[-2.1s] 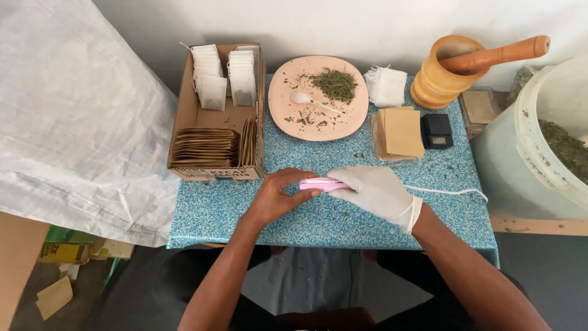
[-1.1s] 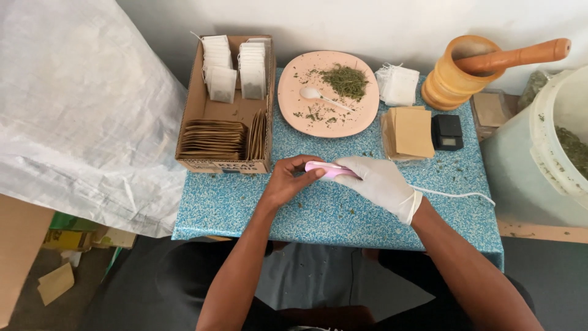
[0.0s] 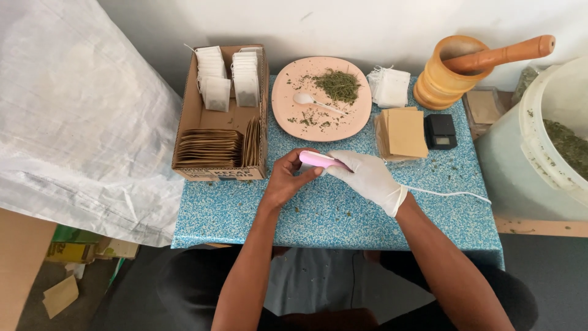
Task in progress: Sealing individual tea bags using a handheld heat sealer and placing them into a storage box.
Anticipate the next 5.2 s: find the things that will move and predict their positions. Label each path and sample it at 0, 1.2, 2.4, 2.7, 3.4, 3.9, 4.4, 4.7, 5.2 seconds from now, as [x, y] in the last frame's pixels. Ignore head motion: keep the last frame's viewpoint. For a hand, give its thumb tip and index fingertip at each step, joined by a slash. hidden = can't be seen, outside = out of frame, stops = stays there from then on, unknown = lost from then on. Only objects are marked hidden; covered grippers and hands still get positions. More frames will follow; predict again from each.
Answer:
left hand: [322, 172]/[318, 151] [317, 169]/[317, 170] stops
right hand: [328, 167]/[325, 154] [331, 163]/[329, 153] [330, 162]/[326, 163] [329, 161]/[327, 165] [329, 158]/[326, 166] [329, 156]/[329, 168] [330, 157]/[326, 167] stops

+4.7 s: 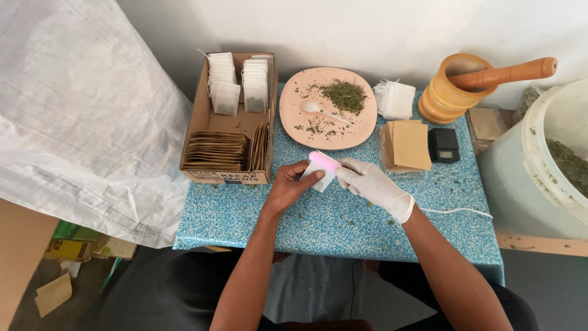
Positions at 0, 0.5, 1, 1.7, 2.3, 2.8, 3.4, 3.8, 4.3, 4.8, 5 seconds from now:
right hand: [335, 166]/[331, 173] [334, 166]/[330, 173] [335, 166]/[331, 173] [334, 166]/[330, 172] [336, 170]/[330, 168] [333, 171]/[332, 163] [331, 171]/[333, 159] [330, 172]/[333, 158] stops

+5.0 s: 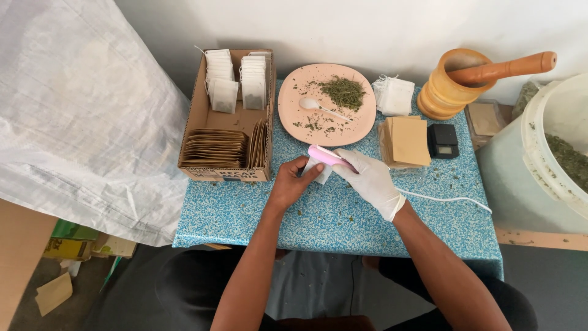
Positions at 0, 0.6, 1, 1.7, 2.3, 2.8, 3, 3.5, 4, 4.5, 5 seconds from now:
pink handheld heat sealer: [339, 162] [338, 163] [338, 162] [338, 164] [338, 164] [338, 165] [341, 165] [359, 163] [360, 174] stops
white tea bag with string: [319, 169] [318, 169] [318, 169] [317, 170] [317, 171] [317, 170] [316, 167] [309, 160] stops
left hand: [321, 166]/[318, 173] [321, 167]/[318, 173] [321, 168]/[318, 174] [325, 167]/[321, 174] [322, 167]/[320, 174] [321, 168]/[320, 173] [321, 166]/[320, 172] [310, 156]/[311, 163] [311, 157]/[312, 162] stops
right hand: [334, 166]/[336, 152] [333, 167]/[335, 152] [334, 167]/[334, 152] [333, 168]/[335, 154] [332, 167]/[333, 155] [330, 169]/[332, 154] [333, 169]/[334, 154] [347, 168]/[354, 151] [351, 182]/[356, 159] [350, 184]/[356, 160] [385, 163]/[390, 138]

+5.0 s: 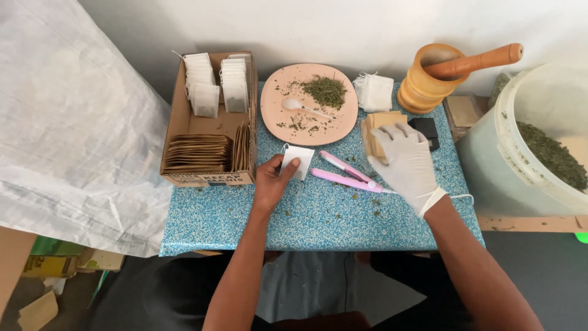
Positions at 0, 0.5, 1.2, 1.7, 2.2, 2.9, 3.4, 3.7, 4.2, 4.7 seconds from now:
white tea bag with string: [297, 162] [298, 161] [299, 161] [299, 161] [300, 162] [301, 162] [300, 163] [302, 163] [312, 169] [316, 179]
brown paper pouch: [390, 131] [393, 137] [401, 130] [399, 119] [390, 129] [396, 138] [401, 123] [395, 110] [336, 154] [314, 191]
left hand: [298, 159]/[298, 166] [298, 159]/[299, 166] [299, 159]/[300, 167] [299, 160]/[300, 167] [301, 160]/[301, 166] [301, 161]/[300, 166] [300, 161]/[300, 167] [302, 162]/[302, 166] [312, 167]/[314, 162] [319, 181]/[319, 176]
right hand: [370, 159]/[373, 134] [391, 163]/[387, 139] [411, 138]/[410, 136] [418, 119]/[418, 124] [392, 150]/[395, 154] [392, 162]/[395, 160] [417, 122]/[414, 126] [409, 113]/[405, 116] [359, 149]/[351, 147] [340, 176]/[327, 174]

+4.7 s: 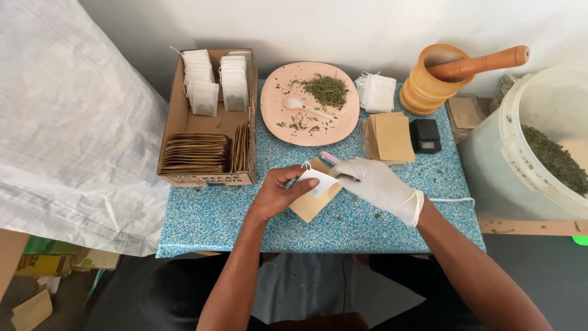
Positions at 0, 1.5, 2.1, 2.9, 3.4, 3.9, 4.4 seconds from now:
white tea bag with string: [316, 182] [313, 188] [350, 165] [339, 194] [345, 199] [340, 209] hidden
brown paper pouch: [314, 195] [310, 201] [306, 190] [320, 182] [325, 186] [323, 196] [323, 192]
left hand: [318, 184]/[318, 179] [316, 187]/[319, 183] [293, 180]/[306, 172] [319, 177]/[302, 181] [317, 173]/[310, 186] [327, 181]/[319, 186] [328, 212]/[343, 154]
right hand: [340, 179]/[327, 176] [326, 178]/[313, 177] [360, 152]/[346, 156] [326, 180]/[328, 181] [320, 182]/[325, 183] [320, 191]/[327, 195] [320, 188]/[327, 187]

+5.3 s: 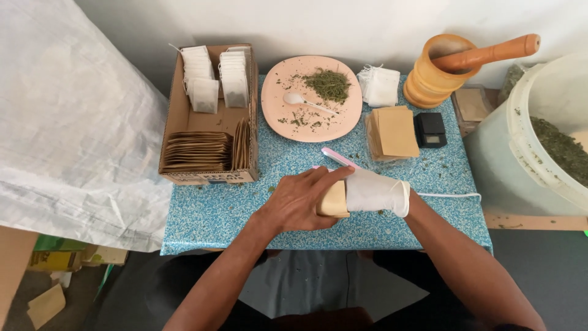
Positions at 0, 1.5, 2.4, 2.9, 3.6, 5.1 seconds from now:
white tea bag with string: hidden [340, 177] [333, 174] [329, 169] [324, 167] [311, 176]
brown paper pouch: [333, 199] [320, 194] [322, 193] [318, 188] [315, 181] [307, 183]
left hand: [338, 219]/[352, 169] [338, 211]/[319, 175] [340, 217]/[318, 172] [342, 208]/[313, 165] [338, 192]/[305, 163] [328, 183]/[303, 171]
right hand: [335, 187]/[334, 189] [343, 169]/[334, 159] [341, 173]/[331, 156] [334, 171]/[326, 157] [325, 171]/[317, 155] [311, 184]/[307, 183]

